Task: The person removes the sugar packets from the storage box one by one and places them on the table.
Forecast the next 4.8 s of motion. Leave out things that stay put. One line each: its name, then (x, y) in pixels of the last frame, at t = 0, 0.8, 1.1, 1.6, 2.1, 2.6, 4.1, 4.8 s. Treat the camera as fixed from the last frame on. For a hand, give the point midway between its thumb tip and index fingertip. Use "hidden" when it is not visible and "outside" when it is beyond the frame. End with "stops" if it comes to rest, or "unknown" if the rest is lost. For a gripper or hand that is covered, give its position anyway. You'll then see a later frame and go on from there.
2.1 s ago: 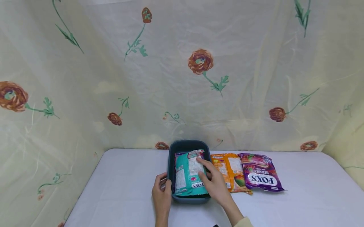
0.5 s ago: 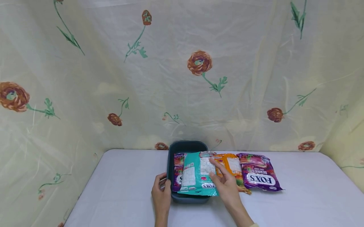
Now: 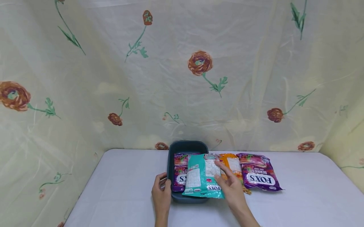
teal Fox's candy packet: (204, 177) (209, 181) (216, 182) (222, 186) (229, 188) (239, 195) (237, 209) (233, 201)
right hand: (220, 164) (226, 167) (230, 168) (236, 171) (243, 175) (250, 178) (248, 195) (258, 195)

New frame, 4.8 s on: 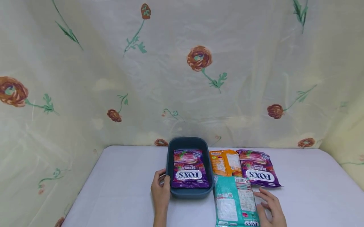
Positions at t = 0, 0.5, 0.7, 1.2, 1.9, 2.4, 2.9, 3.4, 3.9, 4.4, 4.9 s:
right hand: (257, 192) (258, 187) (251, 184) (226, 171) (200, 162) (195, 162) (195, 160) (196, 157) stops

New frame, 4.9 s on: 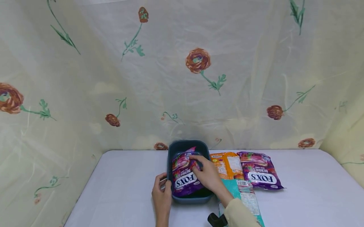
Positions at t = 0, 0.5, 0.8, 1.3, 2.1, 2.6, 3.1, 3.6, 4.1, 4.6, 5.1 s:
purple Fox's berries candy packet: (187, 172) (187, 172) (187, 170) (191, 170) (197, 169) (203, 170) (210, 173) (215, 174) (220, 176) (225, 179) (231, 183)
right hand: (197, 158) (198, 157) (200, 155) (204, 155) (211, 154) (217, 155) (224, 157) (230, 158) (234, 161) (241, 163) (247, 165)

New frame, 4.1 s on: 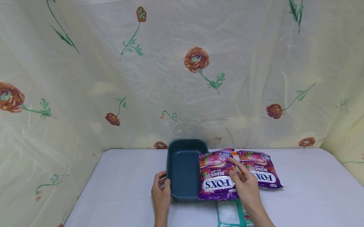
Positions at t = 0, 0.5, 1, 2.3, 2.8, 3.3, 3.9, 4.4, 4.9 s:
purple Fox's berries candy packet: (218, 175) (224, 178) (230, 182) (248, 195) (256, 199) (261, 201) (268, 205) (274, 209) (273, 208)
right hand: (233, 160) (240, 162) (246, 164) (264, 177) (270, 183) (278, 187) (284, 190) (292, 194) (285, 196)

